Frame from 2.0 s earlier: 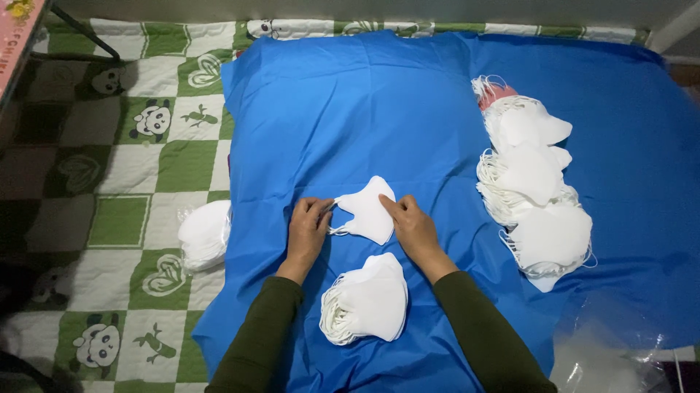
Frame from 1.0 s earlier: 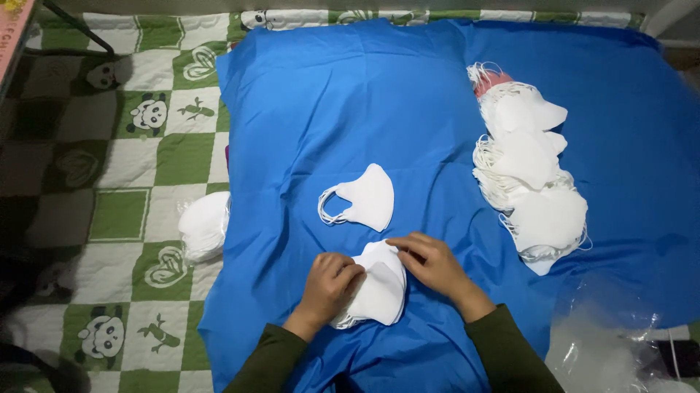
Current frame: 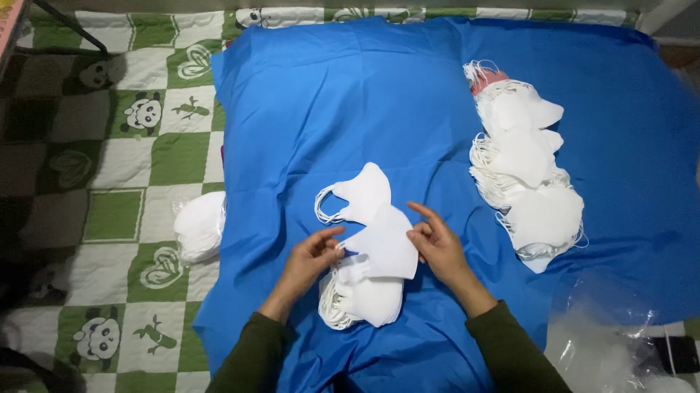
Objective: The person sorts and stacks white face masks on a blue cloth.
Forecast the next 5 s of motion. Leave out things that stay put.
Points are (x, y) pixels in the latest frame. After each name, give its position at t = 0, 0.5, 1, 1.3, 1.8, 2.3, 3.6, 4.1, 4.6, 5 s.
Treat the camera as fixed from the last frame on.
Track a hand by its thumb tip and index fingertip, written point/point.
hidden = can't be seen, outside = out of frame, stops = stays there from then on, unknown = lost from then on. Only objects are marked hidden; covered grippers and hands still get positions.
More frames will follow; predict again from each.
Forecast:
white face mask: (387, 243) (376, 201) (366, 195) (365, 196) (365, 197) (365, 197) hidden hidden hidden hidden
white face mask: (370, 293) (370, 293) (370, 293) (370, 293) (370, 293) (367, 273) (366, 194) stops
left hand: (342, 255)/(339, 227) (328, 205)/(330, 188) (326, 201)/(324, 182) (326, 202)/(327, 185) (361, 259)/(359, 235) (351, 264)/(351, 256) (330, 193)/(330, 179) (327, 196)/(331, 181) (325, 197)/(330, 181) (359, 265)/(358, 243)
right hand: (412, 234)/(414, 204) (401, 199)/(392, 184) (389, 197)/(378, 183) (389, 197)/(378, 184) (398, 197)/(390, 179) (381, 237)/(374, 219) (389, 193)/(384, 172) (387, 194)/(381, 174) (385, 197)/(375, 177) (399, 228)/(394, 197)

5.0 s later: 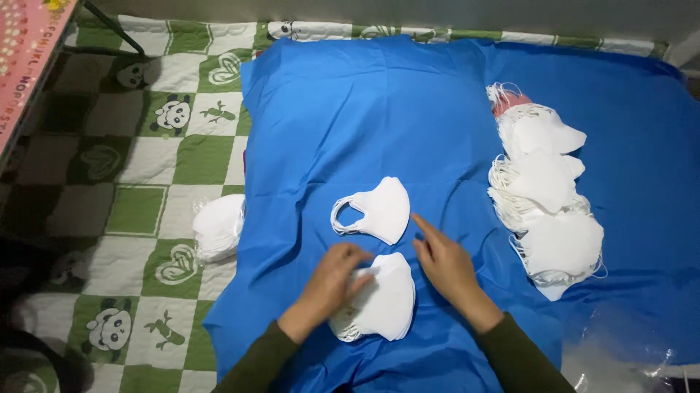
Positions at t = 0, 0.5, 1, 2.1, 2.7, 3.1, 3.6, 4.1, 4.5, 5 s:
white face mask: (386, 300) (387, 301) (382, 300) (382, 212) stops
left hand: (373, 280)/(373, 258) (370, 294)/(372, 282) (369, 292)/(363, 287) (342, 208)/(338, 195) (337, 212)/(341, 199) (343, 215)/(341, 198) (350, 214)/(359, 194) (351, 207)/(364, 196) (349, 207)/(360, 193) (370, 301)/(371, 281)
right hand: (416, 246)/(412, 215) (404, 273)/(394, 262) (394, 290)/(392, 283) (402, 211)/(402, 185) (403, 209)/(396, 194) (404, 210)/(401, 194) (373, 243)/(401, 193) (378, 241)/(395, 195) (381, 239)/(399, 195) (414, 269)/(408, 253)

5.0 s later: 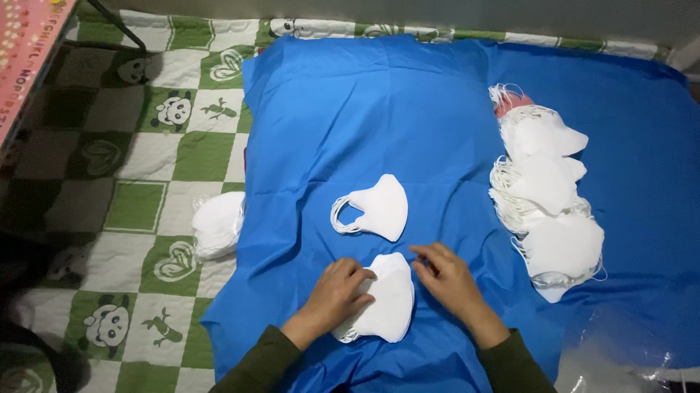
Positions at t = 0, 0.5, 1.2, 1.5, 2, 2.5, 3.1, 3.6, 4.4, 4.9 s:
white face mask: (386, 300) (384, 300) (383, 267) (391, 228) (379, 205) (378, 207) (383, 204) stops
white face mask: hidden hidden (381, 303) (381, 303) (381, 303) (381, 303) (381, 303) (385, 300) (383, 293) (391, 245)
left hand: (371, 298)/(373, 277) (372, 294)/(367, 288) (356, 276)/(353, 248) (350, 229)/(349, 211) (338, 207)/(342, 192) (341, 212)/(345, 192) (363, 242)/(362, 225) (374, 295)/(372, 283) (368, 285)/(363, 283) (342, 238)/(344, 227)
right hand: (416, 266)/(410, 250) (400, 287)/(397, 278) (411, 271)/(411, 238) (420, 234)/(423, 204) (402, 210)/(400, 187) (400, 212)/(396, 194) (409, 230)/(404, 210) (402, 292)/(395, 269) (401, 295)/(401, 297) (420, 248)/(421, 218)

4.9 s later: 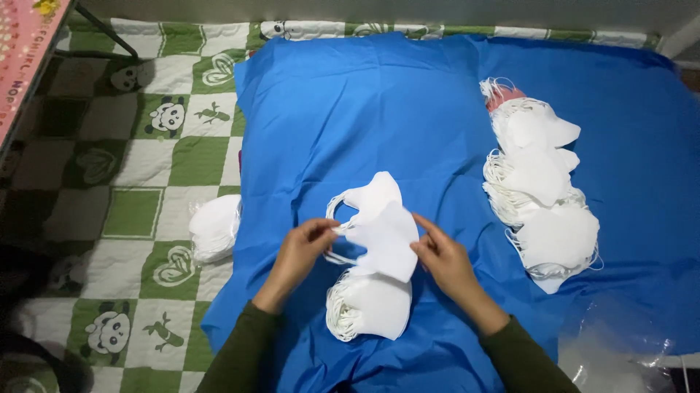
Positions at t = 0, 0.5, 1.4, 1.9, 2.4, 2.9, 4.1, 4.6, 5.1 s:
white face mask: (386, 242) (378, 203) (378, 206) (378, 206) (378, 206) (378, 206) hidden hidden hidden
white face mask: (380, 303) (380, 303) (380, 303) (380, 303) (384, 298) (382, 295) (377, 205) stops
left hand: (337, 237)/(339, 226) (339, 207)/(338, 193) (344, 226)/(343, 203) (376, 293)/(375, 276) (377, 290)/(371, 284) (375, 294)/(367, 288) (339, 206)/(336, 191) (336, 212)/(340, 192) (354, 240)/(353, 224)
right hand: (415, 245)/(416, 216) (401, 205)/(397, 183) (409, 209)/(406, 182) (405, 287)/(401, 263) (401, 288)/(394, 276) (404, 283)/(400, 277) (401, 207)/(396, 186) (399, 208)/(392, 193) (413, 224)/(404, 205)

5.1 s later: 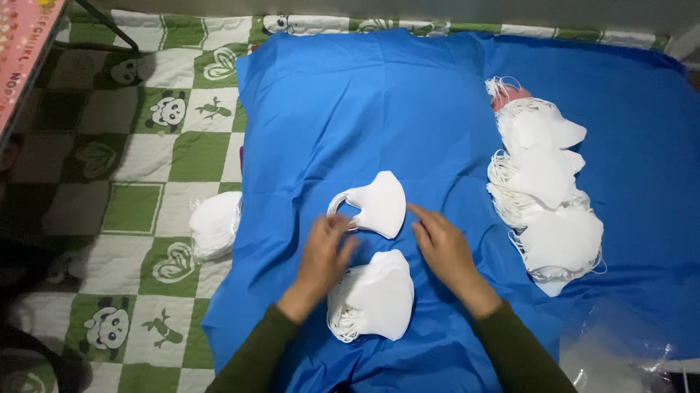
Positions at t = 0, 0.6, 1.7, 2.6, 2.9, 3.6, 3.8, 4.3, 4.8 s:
white face mask: (383, 298) (387, 299) (389, 277) (379, 205) stops
left hand: (356, 241)/(355, 224) (378, 295)/(377, 278) (363, 285)/(364, 270) (339, 200)/(339, 186) (338, 203)/(346, 186) (337, 205)/(351, 192) (342, 206)/(356, 201) (339, 208)/(346, 193) (377, 304)/(372, 285)
right hand: (416, 225)/(407, 206) (403, 289)/(403, 274) (417, 281)/(411, 263) (403, 206)/(397, 190) (402, 207)/(395, 192) (399, 212)/(394, 196) (398, 213)/(394, 197) (398, 214)/(397, 193) (411, 287)/(407, 271)

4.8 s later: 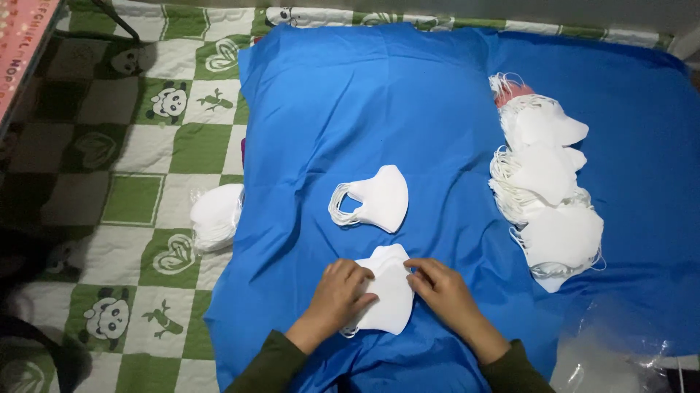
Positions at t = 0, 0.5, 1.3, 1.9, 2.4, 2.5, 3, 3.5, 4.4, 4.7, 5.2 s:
white face mask: (386, 293) (387, 297) (383, 296) (394, 240) (379, 196) (378, 196) (377, 198) (378, 197) (384, 200) stops
left hand: (376, 298)/(372, 279) (373, 290)/(370, 287) (370, 288)/(366, 284) (346, 234)/(347, 215) (341, 194)/(341, 180) (340, 194)/(340, 179) (338, 204)/(348, 187) (341, 205)/(343, 185) (380, 292)/(379, 269) (382, 294)/(381, 272) (376, 287)/(371, 287)
right hand: (411, 281)/(407, 265) (403, 286)/(400, 274) (400, 297)/(395, 278) (424, 251)/(429, 216) (401, 204)/(400, 180) (400, 204)/(398, 181) (398, 208)/(395, 186) (400, 211)/(398, 186) (404, 289)/(402, 271) (402, 293)/(402, 287) (401, 295)/(397, 298)

